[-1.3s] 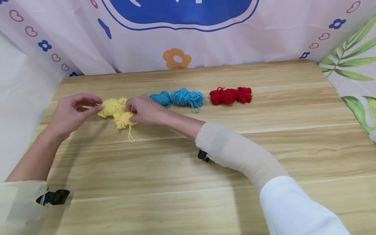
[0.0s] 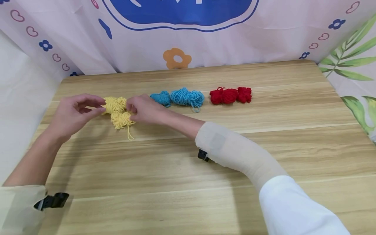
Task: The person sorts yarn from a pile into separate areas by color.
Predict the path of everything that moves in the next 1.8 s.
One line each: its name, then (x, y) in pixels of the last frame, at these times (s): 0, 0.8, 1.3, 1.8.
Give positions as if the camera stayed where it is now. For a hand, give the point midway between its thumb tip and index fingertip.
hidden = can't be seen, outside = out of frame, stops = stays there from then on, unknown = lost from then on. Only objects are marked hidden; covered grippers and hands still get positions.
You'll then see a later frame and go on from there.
left hand: (101, 107) (113, 110) (124, 112) (134, 116)
right hand: (125, 115) (140, 114) (150, 116) (169, 113)

